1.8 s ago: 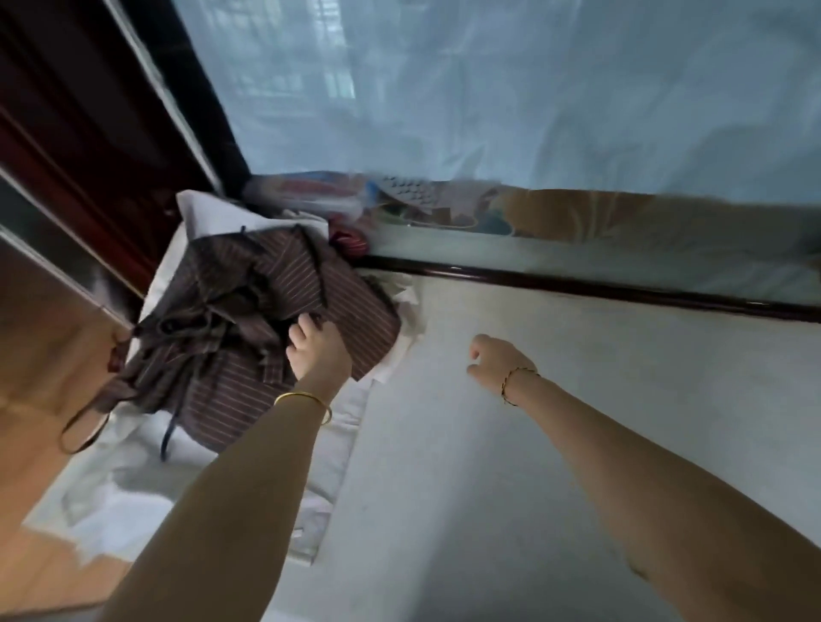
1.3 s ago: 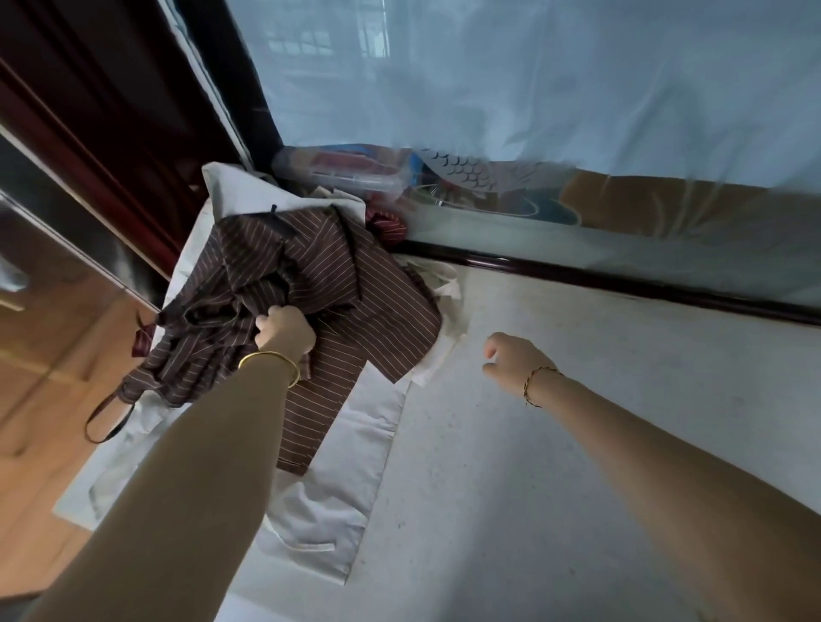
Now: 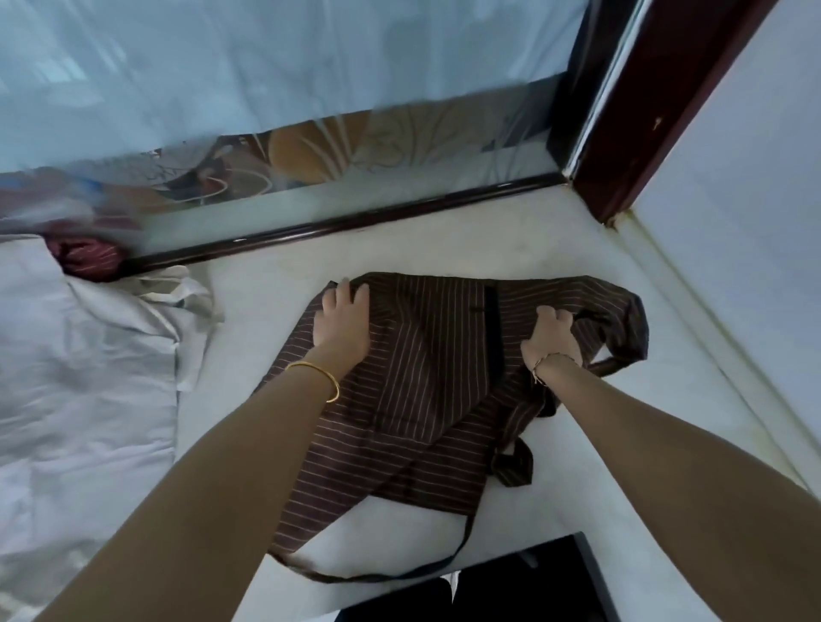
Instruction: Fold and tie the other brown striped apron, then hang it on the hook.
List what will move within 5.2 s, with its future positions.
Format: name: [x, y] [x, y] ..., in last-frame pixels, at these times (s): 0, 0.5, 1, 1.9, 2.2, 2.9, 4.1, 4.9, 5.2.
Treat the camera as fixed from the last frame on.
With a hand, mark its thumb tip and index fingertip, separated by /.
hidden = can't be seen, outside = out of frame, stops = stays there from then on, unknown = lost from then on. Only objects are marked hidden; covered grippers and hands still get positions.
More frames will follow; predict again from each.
brown striped apron: [430, 378] [428, 356] [415, 51] [435, 350] [424, 346] [411, 343] [408, 343] [407, 372] [407, 369]
left hand: [355, 331]/[362, 281] [325, 268]/[332, 259] [289, 112]/[281, 102] [308, 399]/[287, 380] [280, 353]/[275, 325] [266, 311]/[266, 312] [278, 372]/[271, 407] [235, 405]/[227, 408] [229, 382]/[211, 370]
right hand: [534, 342]/[543, 312] [553, 319]/[543, 315] [600, 128]/[593, 131] [456, 315]/[455, 305] [398, 293]/[390, 280] [406, 277]/[403, 276] [349, 401]/[350, 368] [358, 429]/[347, 390] [348, 394]/[344, 370]

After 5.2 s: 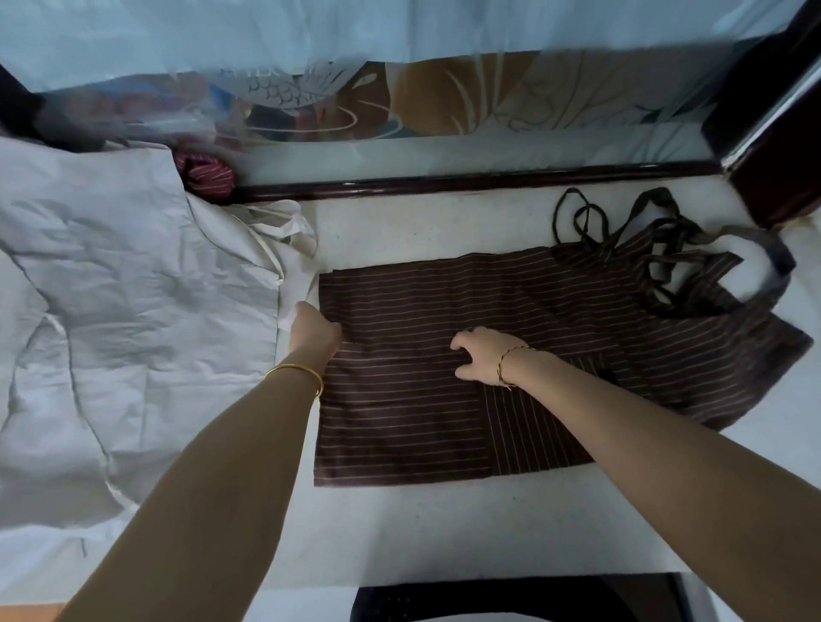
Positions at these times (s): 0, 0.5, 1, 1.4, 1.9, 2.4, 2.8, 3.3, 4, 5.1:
brown striped apron: [539, 353] [516, 356] [515, 351] [515, 364] [483, 373] [509, 389] [510, 381] [517, 373] [509, 367] [526, 364]
left hand: [332, 328]/[313, 313] [341, 281]/[344, 263] [346, 279]/[344, 262] [347, 283]/[345, 283] [390, 267]/[395, 250] [489, 304]/[491, 283] [512, 290]/[505, 269] [509, 297]/[505, 267] [506, 285]/[506, 269] [523, 258]/[530, 242]
right hand: [455, 366]/[448, 340] [476, 268]/[468, 253] [484, 254]/[479, 249] [472, 272]/[490, 271] [559, 269]/[553, 253] [675, 354]/[670, 358] [552, 244]/[563, 234] [567, 171]/[562, 176] [596, 252]/[592, 249] [661, 246]/[655, 237]

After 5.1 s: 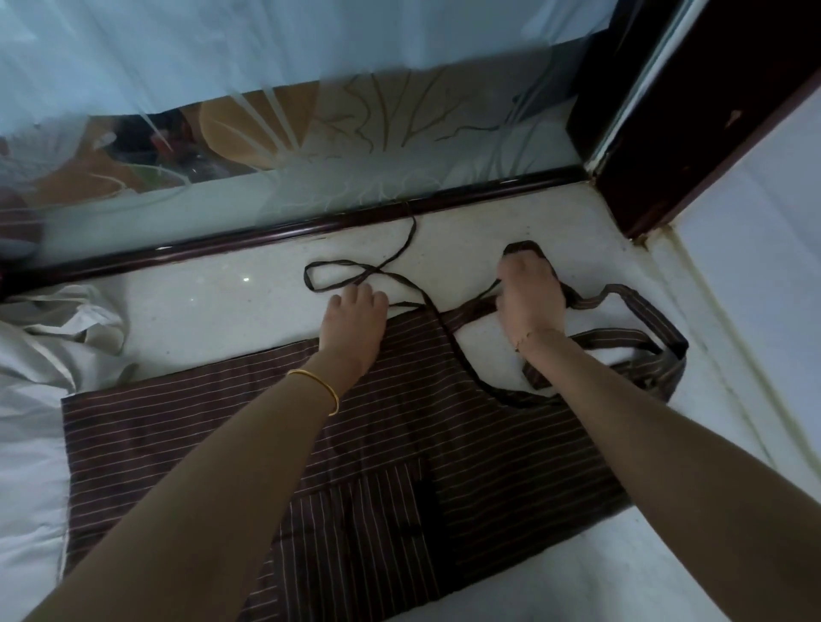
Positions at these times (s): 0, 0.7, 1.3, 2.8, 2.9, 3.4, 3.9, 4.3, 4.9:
brown striped apron: [378, 449] [392, 461] [402, 450] [437, 479] [437, 486] [372, 503] [373, 486] [377, 462] [402, 460]
left hand: [366, 320]/[374, 297] [452, 367]/[469, 355] [441, 348]/[459, 340] [627, 365]/[634, 308] [625, 361]/[632, 335] [427, 512]/[425, 510] [419, 404]/[431, 396] [437, 373]/[444, 324] [478, 346]/[469, 331]
right hand: [511, 286]/[506, 276] [541, 403]/[539, 401] [549, 403]/[562, 402] [636, 330]/[625, 312] [635, 345]/[645, 312] [571, 472]/[577, 473] [562, 399]/[553, 389] [620, 407]/[612, 374] [570, 397]/[561, 387]

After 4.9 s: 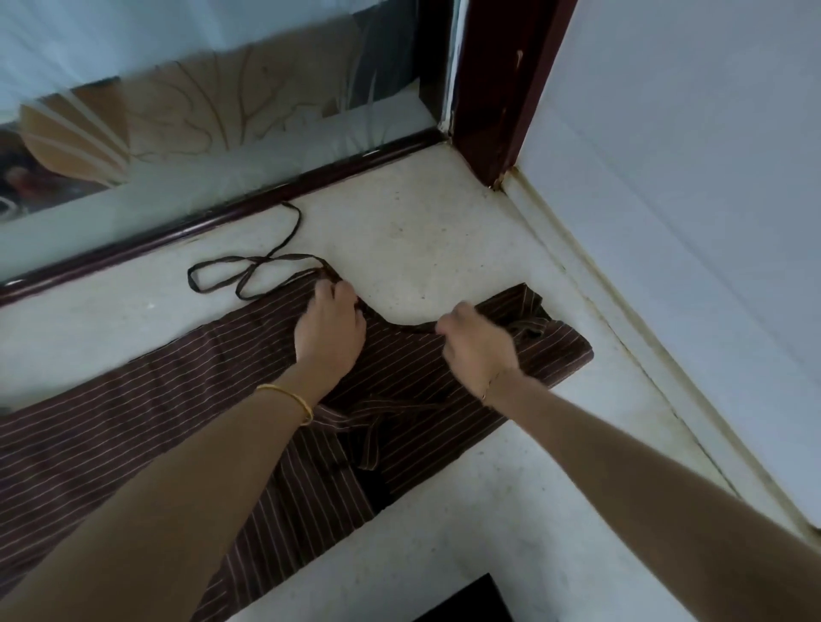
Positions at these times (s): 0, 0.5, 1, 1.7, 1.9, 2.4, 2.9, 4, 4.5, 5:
brown striped apron: [301, 430] [288, 431] [284, 438] [273, 427] [270, 423] [295, 457] [281, 404] [273, 380] [210, 400] [210, 415]
left hand: [357, 308]/[348, 296] [370, 445]/[365, 407] [307, 423]/[330, 384] [338, 552]/[340, 445] [320, 527]/[339, 447] [228, 592]/[253, 565] [172, 399]/[165, 390] [130, 387]/[128, 376] [80, 488]/[102, 452] [305, 380]/[296, 334]
right hand: [448, 335]/[441, 329] [395, 426]/[400, 386] [407, 422]/[390, 377] [378, 514]/[353, 433] [408, 475]/[369, 434] [400, 423]/[409, 439] [363, 314]/[355, 313] [367, 284]/[352, 270] [378, 391]/[344, 375] [368, 352]/[340, 313]

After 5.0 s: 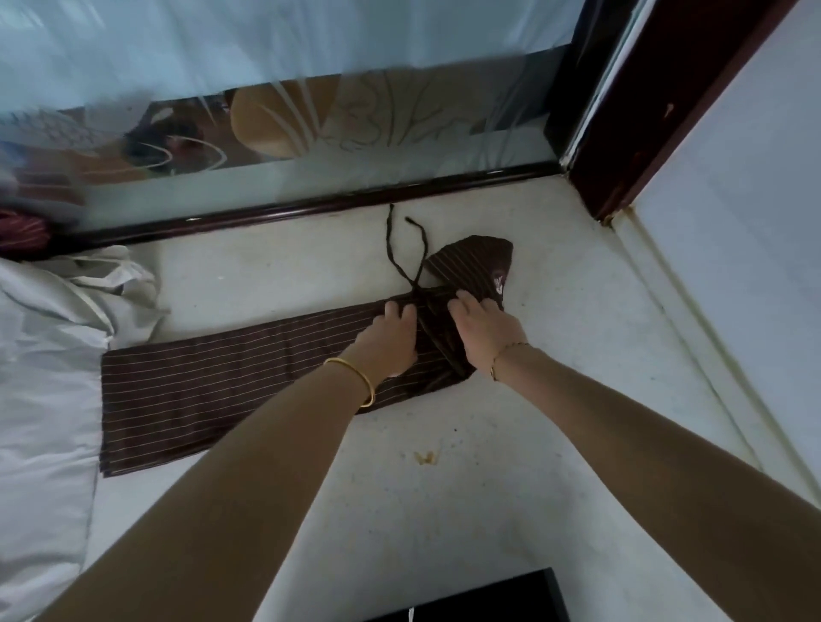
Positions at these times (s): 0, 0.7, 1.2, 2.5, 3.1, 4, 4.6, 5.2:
brown striped apron: [327, 359] [370, 354] [388, 359] [374, 351] [378, 345] [324, 353] [298, 358] [292, 359]
left hand: [411, 350]/[409, 309] [394, 321]/[394, 299] [409, 337]/[409, 316] [470, 332]/[477, 309] [484, 331]/[479, 291] [418, 259]/[439, 281] [392, 325]/[374, 310] [368, 299]/[362, 291]
right hand: [472, 338]/[453, 299] [496, 290]/[477, 257] [502, 296]/[488, 270] [547, 435]/[556, 444] [599, 280]/[608, 285] [457, 287]/[469, 276] [454, 316]/[451, 288] [421, 323]/[430, 287]

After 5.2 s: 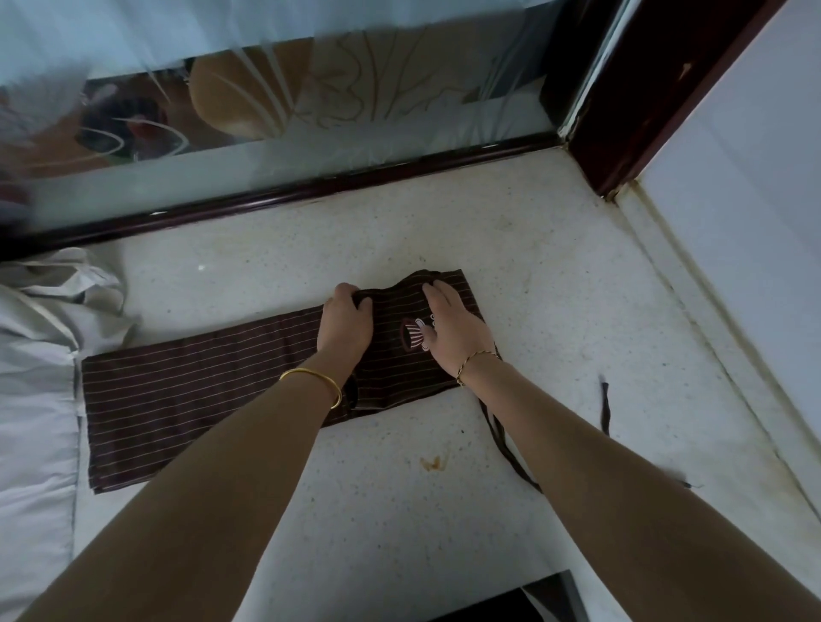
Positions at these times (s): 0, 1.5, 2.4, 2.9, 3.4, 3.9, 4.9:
brown striped apron: [282, 365] [351, 356] [391, 344] [401, 342] [404, 341] [453, 331] [512, 339]
left hand: [362, 296]/[354, 286] [211, 385]/[186, 368] [226, 384]/[210, 374] [264, 385]/[249, 348] [230, 363]/[259, 326] [294, 387]/[326, 355] [391, 401]/[394, 393]
right hand: [421, 319]/[428, 279] [370, 368]/[381, 324] [251, 435]/[238, 336] [291, 355]/[289, 334] [276, 385]/[274, 354] [374, 378]/[357, 359] [441, 427]/[443, 417]

